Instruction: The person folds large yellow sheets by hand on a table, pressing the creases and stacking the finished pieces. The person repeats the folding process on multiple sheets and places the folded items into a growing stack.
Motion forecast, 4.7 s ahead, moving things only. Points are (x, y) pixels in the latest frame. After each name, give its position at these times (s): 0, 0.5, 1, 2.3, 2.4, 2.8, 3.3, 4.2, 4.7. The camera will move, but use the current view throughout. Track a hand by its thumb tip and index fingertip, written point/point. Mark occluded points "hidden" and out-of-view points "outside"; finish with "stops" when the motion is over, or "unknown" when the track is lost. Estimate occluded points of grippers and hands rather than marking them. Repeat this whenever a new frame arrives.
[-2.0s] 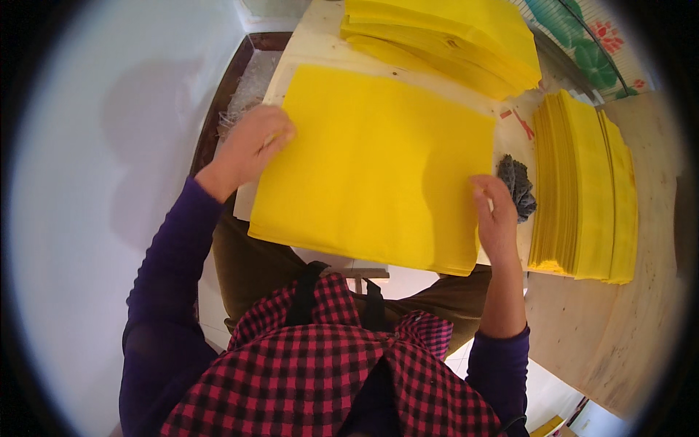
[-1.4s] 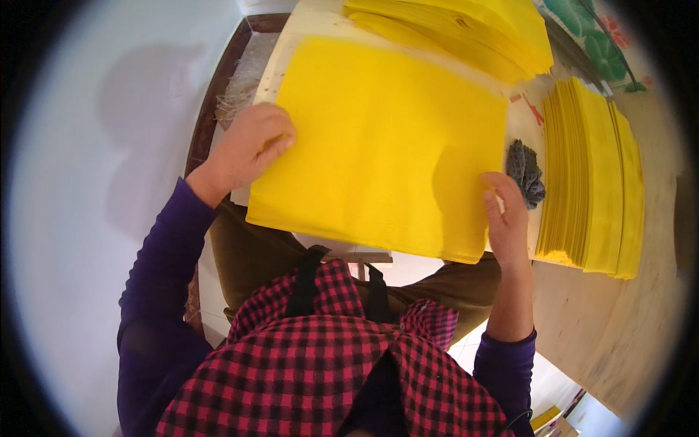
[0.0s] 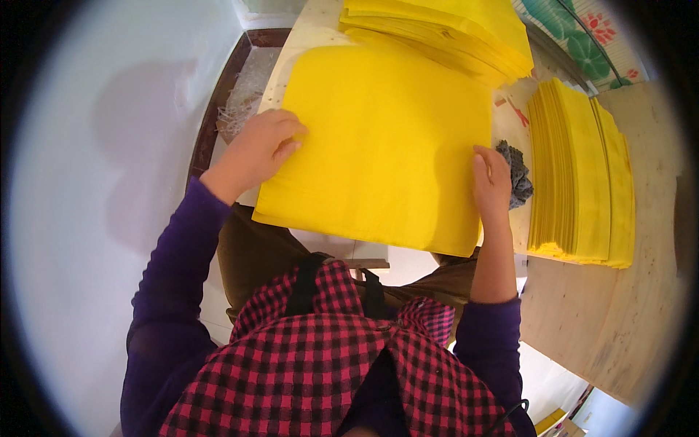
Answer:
left hand: (290, 143)/(298, 131) (288, 147)/(296, 136) (282, 149)/(289, 138) (266, 164)/(273, 149) (265, 163)/(272, 147) (269, 174)/(278, 155) (269, 175)/(276, 158) (263, 175)/(270, 157) (265, 179)/(273, 167)
right hand: (478, 159)/(476, 151) (471, 166)/(471, 158) (467, 174)/(471, 163) (506, 190)/(506, 185) (496, 200)/(498, 191) (470, 214)/(475, 192) (468, 213)/(471, 197) (472, 214)/(472, 197) (473, 216)/(473, 199)

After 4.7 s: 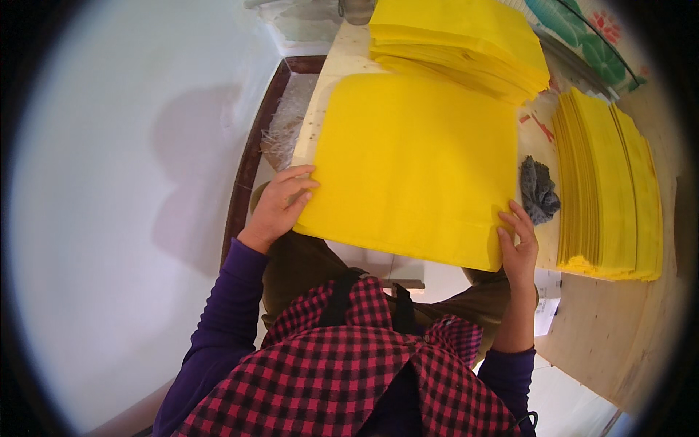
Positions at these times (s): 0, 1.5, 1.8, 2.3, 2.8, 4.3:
large yellow fabric sheets: (414, 168) (421, 168) (422, 168) (432, 166) stops
left hand: (306, 195)/(314, 185) (301, 197)/(307, 187) (298, 196)/(305, 187) (353, 179)/(375, 167) (478, 228)/(502, 213) (470, 229)/(488, 214)
right hand: (502, 232)/(501, 216) (521, 230)/(515, 212) (519, 234)/(513, 216) (528, 244)/(521, 227) (520, 245)/(517, 228) (527, 194)/(532, 195)

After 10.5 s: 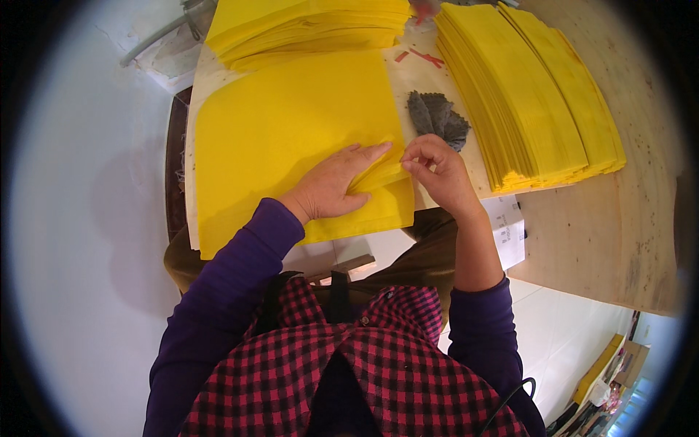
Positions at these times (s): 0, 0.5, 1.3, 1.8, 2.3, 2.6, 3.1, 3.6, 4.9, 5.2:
right hand: (406, 164)/(408, 162) (411, 162)/(405, 144) (410, 147)/(405, 134) (407, 196)/(407, 185) (404, 172)/(407, 168) (402, 166)/(405, 164) (403, 165)/(404, 164) (409, 164)/(407, 159) (393, 159)/(388, 158) (383, 150)/(379, 150)

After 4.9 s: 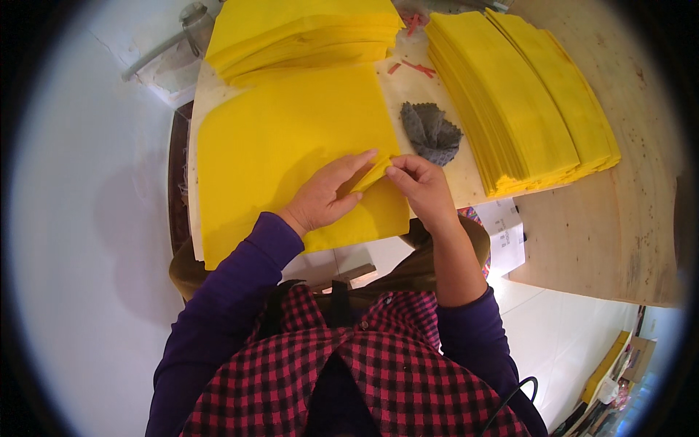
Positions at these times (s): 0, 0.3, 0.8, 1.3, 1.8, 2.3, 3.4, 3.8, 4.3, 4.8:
left hand: (359, 193)/(374, 150) (351, 190)/(374, 166) (345, 190)/(361, 191) (346, 188)/(358, 189) (346, 187)/(360, 188) (347, 187)/(362, 189) (360, 202)/(361, 188) (359, 197)/(357, 190) stops
right hand: (388, 169)/(383, 168) (377, 160)/(374, 160) (420, 170)/(417, 171) (432, 159)/(438, 153) (439, 156)/(438, 153) (408, 212)/(407, 199) (394, 178)/(397, 177) (397, 194)/(399, 176) (401, 194)/(401, 167) (402, 190)/(403, 190)

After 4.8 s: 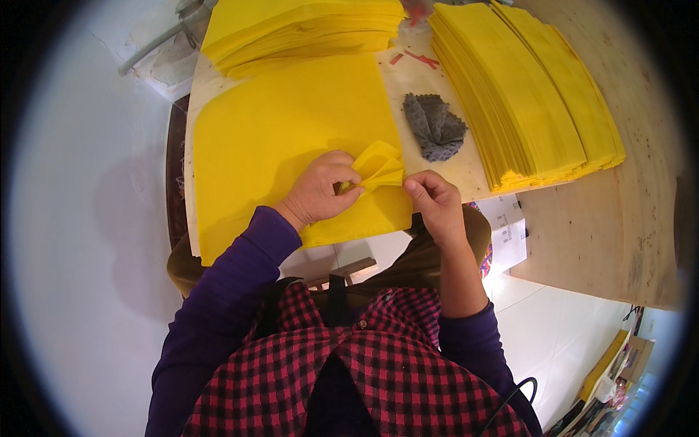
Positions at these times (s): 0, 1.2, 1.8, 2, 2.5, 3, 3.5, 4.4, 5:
left hand: (359, 190)/(354, 184) (358, 190)/(353, 183) (349, 179)/(364, 172) (345, 178)/(360, 179) (346, 176)/(359, 178) (352, 181)/(361, 179) (354, 185)/(366, 156) (345, 181)/(365, 180) (347, 177)/(363, 179)
right hand: (404, 184)/(405, 184) (397, 179)/(401, 164) (385, 151)/(388, 145) (406, 164)/(408, 159) (405, 202)/(407, 196) (404, 192)/(407, 189) (385, 158)/(389, 152) (402, 202)/(403, 196) (437, 135)/(440, 134)

